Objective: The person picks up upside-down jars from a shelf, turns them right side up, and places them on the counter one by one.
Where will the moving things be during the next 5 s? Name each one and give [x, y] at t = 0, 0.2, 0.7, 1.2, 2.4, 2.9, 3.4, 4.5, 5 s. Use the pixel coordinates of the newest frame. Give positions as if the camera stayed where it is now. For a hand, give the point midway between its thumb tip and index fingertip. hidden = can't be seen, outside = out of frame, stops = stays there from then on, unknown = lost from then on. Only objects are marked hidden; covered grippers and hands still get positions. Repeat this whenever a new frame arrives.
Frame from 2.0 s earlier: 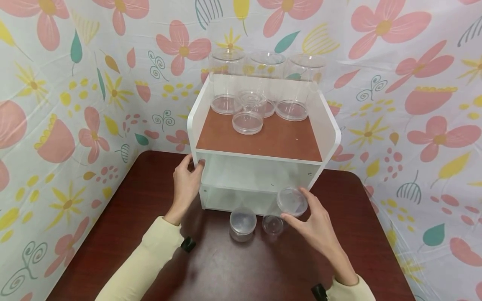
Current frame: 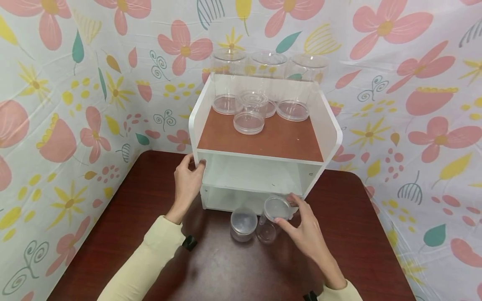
short clear plastic jar with lid: [250, 112] [250, 112] [250, 112] [250, 112] [250, 111] [250, 111] [250, 113] [274, 131] [290, 146]
right hand: [292, 207] [298, 201] [310, 171] [306, 132] [262, 99] [260, 98] [260, 99] [287, 118] [307, 135]

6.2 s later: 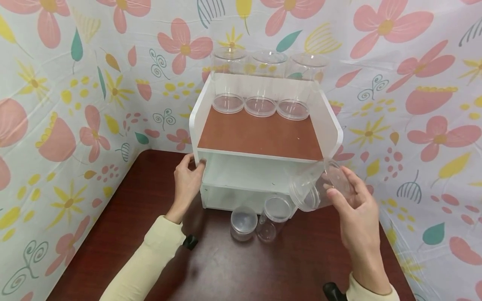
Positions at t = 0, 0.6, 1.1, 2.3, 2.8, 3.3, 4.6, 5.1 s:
short clear plastic jar with lid: [320, 186] [306, 198] [293, 200] [272, 206] [264, 207] [258, 209] [241, 201] [231, 199]
left hand: [210, 157] [210, 157] [203, 158] [243, 197] [251, 208] [255, 211] [243, 202] [230, 199]
right hand: [342, 178] [330, 190] [318, 192] [295, 200] [287, 202] [279, 204] [298, 195] [327, 183]

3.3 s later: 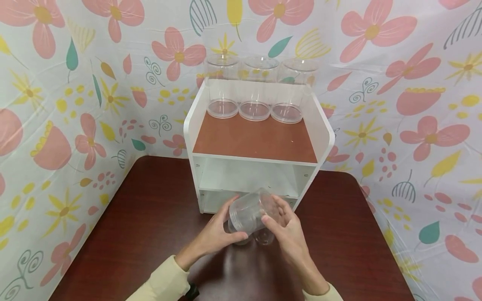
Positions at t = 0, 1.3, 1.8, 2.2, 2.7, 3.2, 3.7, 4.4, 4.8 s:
short clear plastic jar with lid: [253, 212] [237, 205] [226, 203] [216, 201] [209, 201] [205, 202] [205, 209] [210, 225] [213, 226]
left hand: [250, 214] [238, 205] [226, 202] [216, 200] [207, 200] [205, 198] [209, 204] [216, 214] [220, 218]
right hand: [274, 206] [293, 196] [320, 184] [317, 176] stops

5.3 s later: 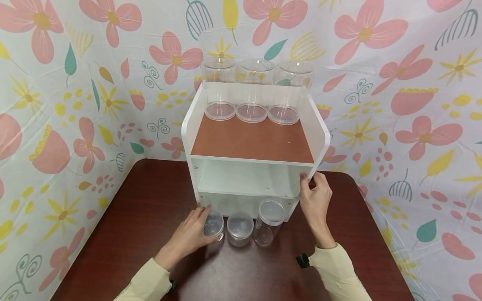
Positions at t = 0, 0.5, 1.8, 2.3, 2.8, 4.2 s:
left hand: [222, 222] [223, 223] [226, 184] [221, 122] [209, 71] [222, 62]

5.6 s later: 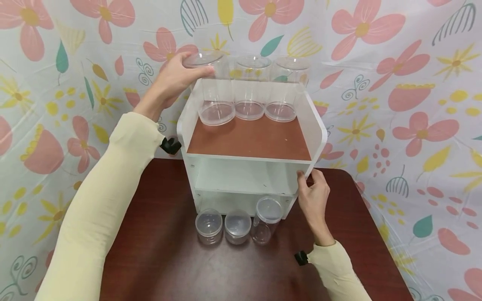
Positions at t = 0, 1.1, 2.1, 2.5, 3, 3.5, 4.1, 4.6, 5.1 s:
large tall clear plastic jar with lid: hidden [200, 103] [197, 142] [199, 159] [209, 180] [215, 198] [221, 205] [224, 204] [230, 199]

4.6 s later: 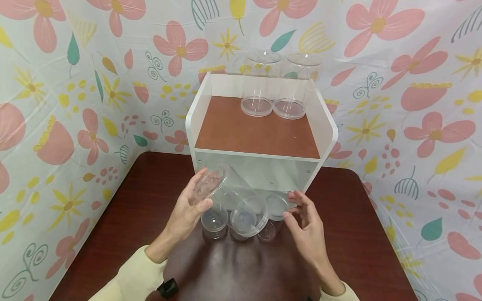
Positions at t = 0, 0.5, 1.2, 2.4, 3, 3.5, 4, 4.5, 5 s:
large tall clear plastic jar with lid: [231, 201] [237, 197] [244, 197] [268, 199] [296, 196] [308, 198] [331, 196] [343, 198] [330, 203]
left hand: [218, 182] [220, 179] [224, 181] [200, 170] [202, 159] [209, 156] stops
right hand: [297, 202] [275, 214] [272, 213] [300, 208] [331, 201] [346, 198] [367, 194] [370, 194] [348, 197]

